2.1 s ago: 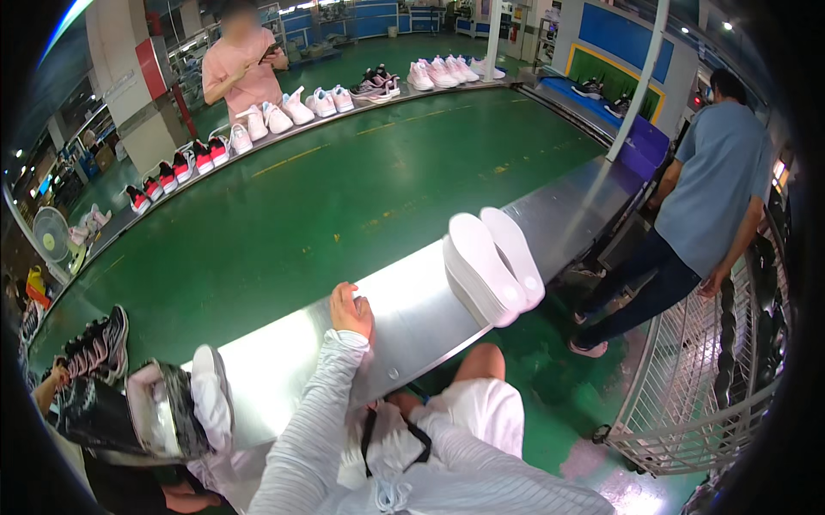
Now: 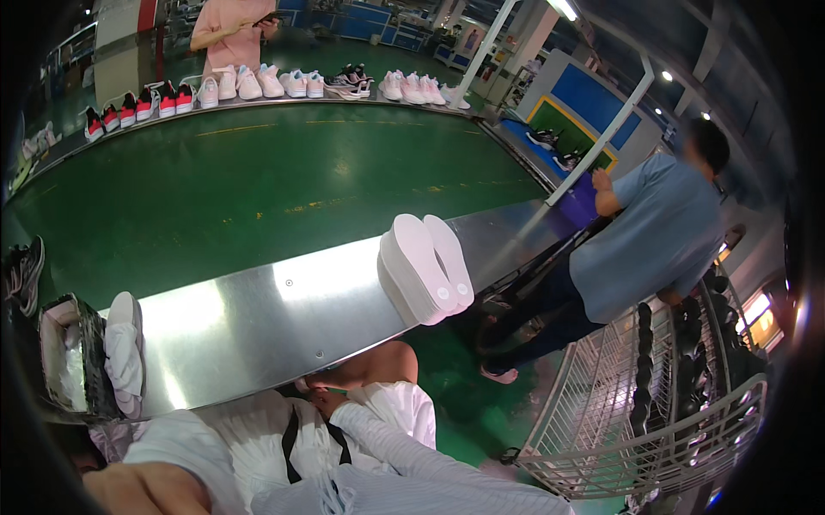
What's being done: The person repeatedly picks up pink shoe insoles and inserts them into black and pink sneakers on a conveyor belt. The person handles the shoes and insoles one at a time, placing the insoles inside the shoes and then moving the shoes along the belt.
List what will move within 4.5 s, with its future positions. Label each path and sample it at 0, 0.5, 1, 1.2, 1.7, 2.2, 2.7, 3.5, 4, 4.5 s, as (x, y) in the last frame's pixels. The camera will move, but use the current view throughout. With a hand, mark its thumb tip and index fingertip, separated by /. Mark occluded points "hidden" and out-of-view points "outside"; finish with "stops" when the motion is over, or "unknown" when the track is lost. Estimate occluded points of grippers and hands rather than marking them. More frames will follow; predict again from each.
white smartphone: hidden hidden hidden hidden hidden (94, 331) (76, 309) (30, 265) (21, 222) (84, 278)
right hand: (311, 404)/(313, 399) (328, 404)/(326, 397) (319, 411)/(321, 406) (308, 417)/(307, 408) (320, 410)/(316, 405) (309, 403)/(306, 403) (309, 408)/(308, 405) (304, 410)/(303, 408) stops

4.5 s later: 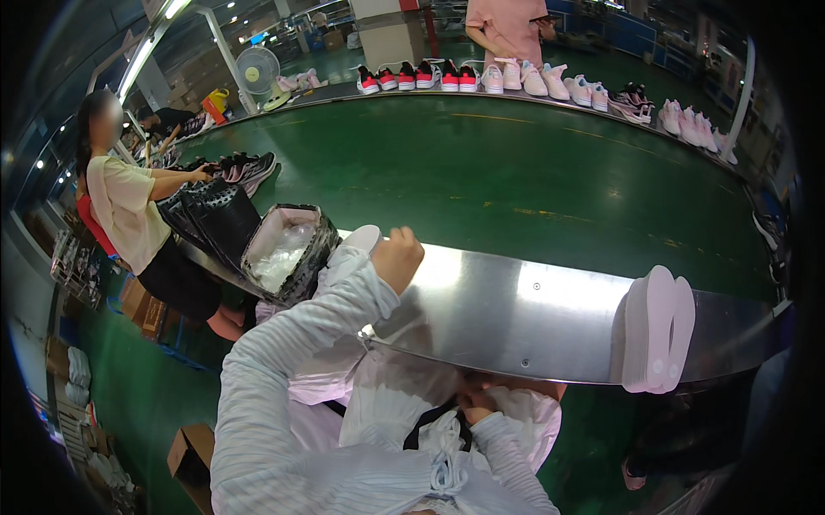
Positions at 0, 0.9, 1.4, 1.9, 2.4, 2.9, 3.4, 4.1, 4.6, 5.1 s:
white smartphone: (310, 207) (398, 281) stops
small round lavender case: hidden hidden hidden hidden (297, 224) (309, 192) (331, 215) (360, 245) stops
left hand: (402, 252)/(400, 250) (292, 224)/(287, 226) (308, 242)/(302, 234) (309, 251)/(298, 241) (306, 241)/(292, 217) (318, 191)/(308, 191) (391, 234)/(383, 225) (362, 231)/(358, 206) (319, 264)/(314, 248) (360, 302)/(364, 290)

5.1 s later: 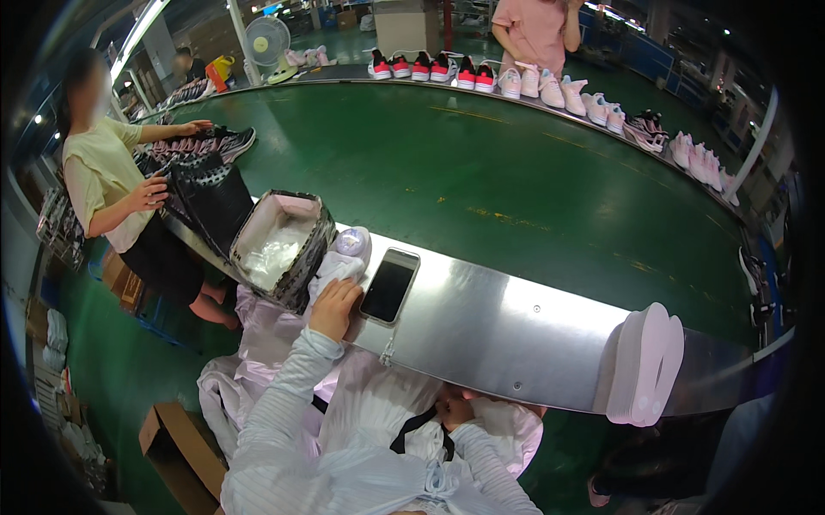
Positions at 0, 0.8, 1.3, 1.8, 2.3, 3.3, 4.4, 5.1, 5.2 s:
left hand: (351, 301)/(357, 289) (292, 275)/(268, 264) (452, 450)/(572, 472) unknown
right hand: (437, 405)/(440, 403) (535, 370)/(522, 365) (561, 360)/(550, 361) (544, 358)/(541, 358) (536, 365)/(530, 365) (540, 381)/(552, 376) (575, 290)/(554, 290) (536, 287)/(536, 283) (534, 286)/(533, 285)

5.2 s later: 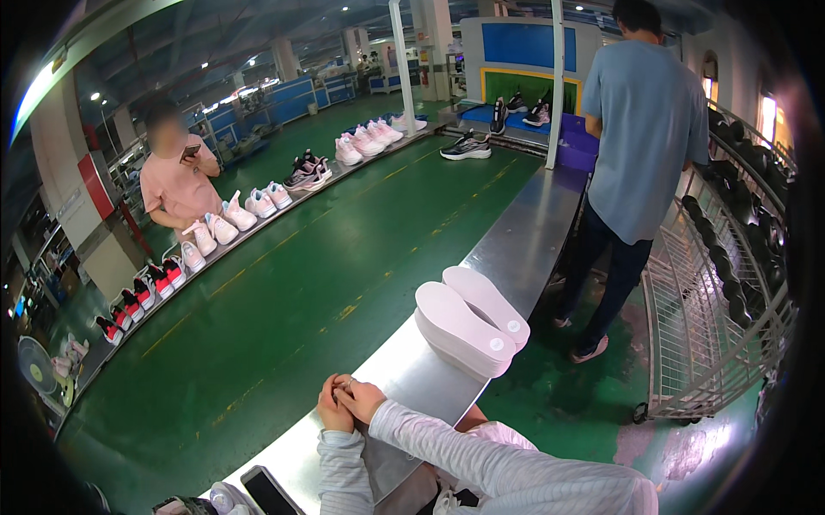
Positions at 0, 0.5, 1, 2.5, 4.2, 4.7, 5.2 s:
black and pink sneaker: hidden hidden hidden hidden (535, 157) (535, 157) (461, 200)
right hand: (336, 390)/(337, 387) (340, 394)/(339, 386) (349, 389)/(346, 383) (350, 389)/(348, 383) (355, 386)/(351, 388) (468, 203)/(463, 213) (479, 203)/(471, 184)

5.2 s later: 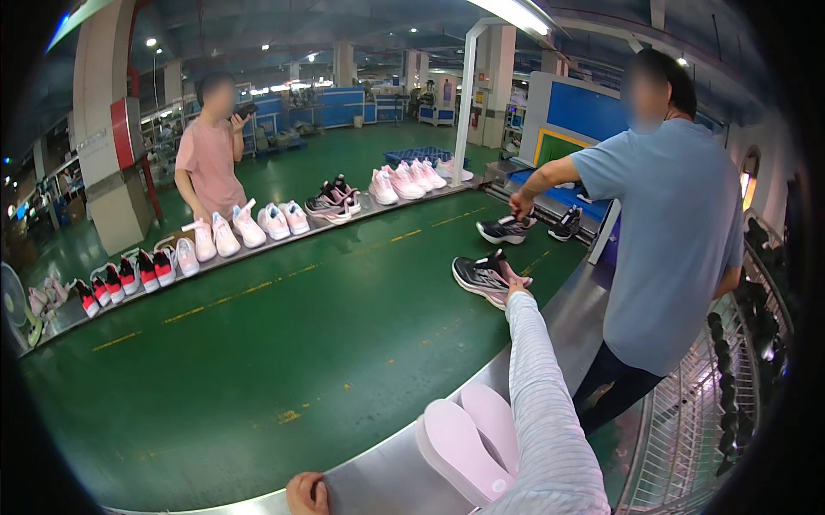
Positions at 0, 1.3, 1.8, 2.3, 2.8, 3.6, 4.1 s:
black and pink sneaker: (487, 279) (271, 426) (262, 416) (252, 410) (270, 427) (268, 419) (262, 420)
pink insole: (464, 451) (426, 415) hidden hidden hidden hidden hidden
left hand: (320, 486)/(317, 478) (268, 404)/(246, 389) (258, 402)/(251, 390) (251, 410)/(252, 396) (281, 412)/(279, 408) (265, 429)/(257, 420) (266, 433)/(261, 419)
right hand: (506, 288)/(503, 265) (440, 449)/(443, 417) (255, 425)/(264, 414) (248, 425)/(255, 418) (378, 487)/(373, 487) (392, 499)/(387, 498) (396, 495)/(389, 496)

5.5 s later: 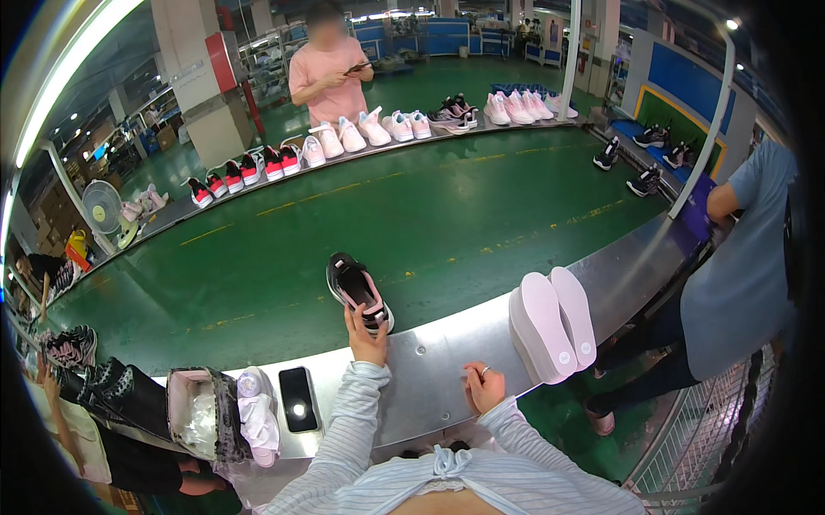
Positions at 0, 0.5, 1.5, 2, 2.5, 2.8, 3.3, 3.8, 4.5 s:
black and pink sneaker: (360, 294) (347, 298) (324, 301) (338, 292) (331, 285) stops
black and pink sneaker: hidden (569, 179) (575, 186) (447, 260) (433, 289) (424, 283) (397, 286) (374, 285) (371, 276)
pink insole: (574, 317) (574, 317) (574, 317) (574, 317) (567, 309) (569, 311) (563, 278) (414, 276) hidden
left hand: (385, 324)/(362, 305) (374, 327)/(352, 310) (334, 337)/(328, 336) (365, 319)/(347, 303) (408, 309)/(395, 288) (394, 308)/(387, 290) (368, 264)/(357, 251) (380, 258)/(375, 262) (373, 265)/(369, 263)
right hand: (473, 370)/(466, 371) (572, 244)/(563, 247) (574, 202)/(580, 191) (493, 246)/(467, 217) (561, 319)/(579, 287) (564, 322)/(584, 286) (559, 306)/(565, 288) (407, 284)/(414, 288) (369, 287)/(376, 280)

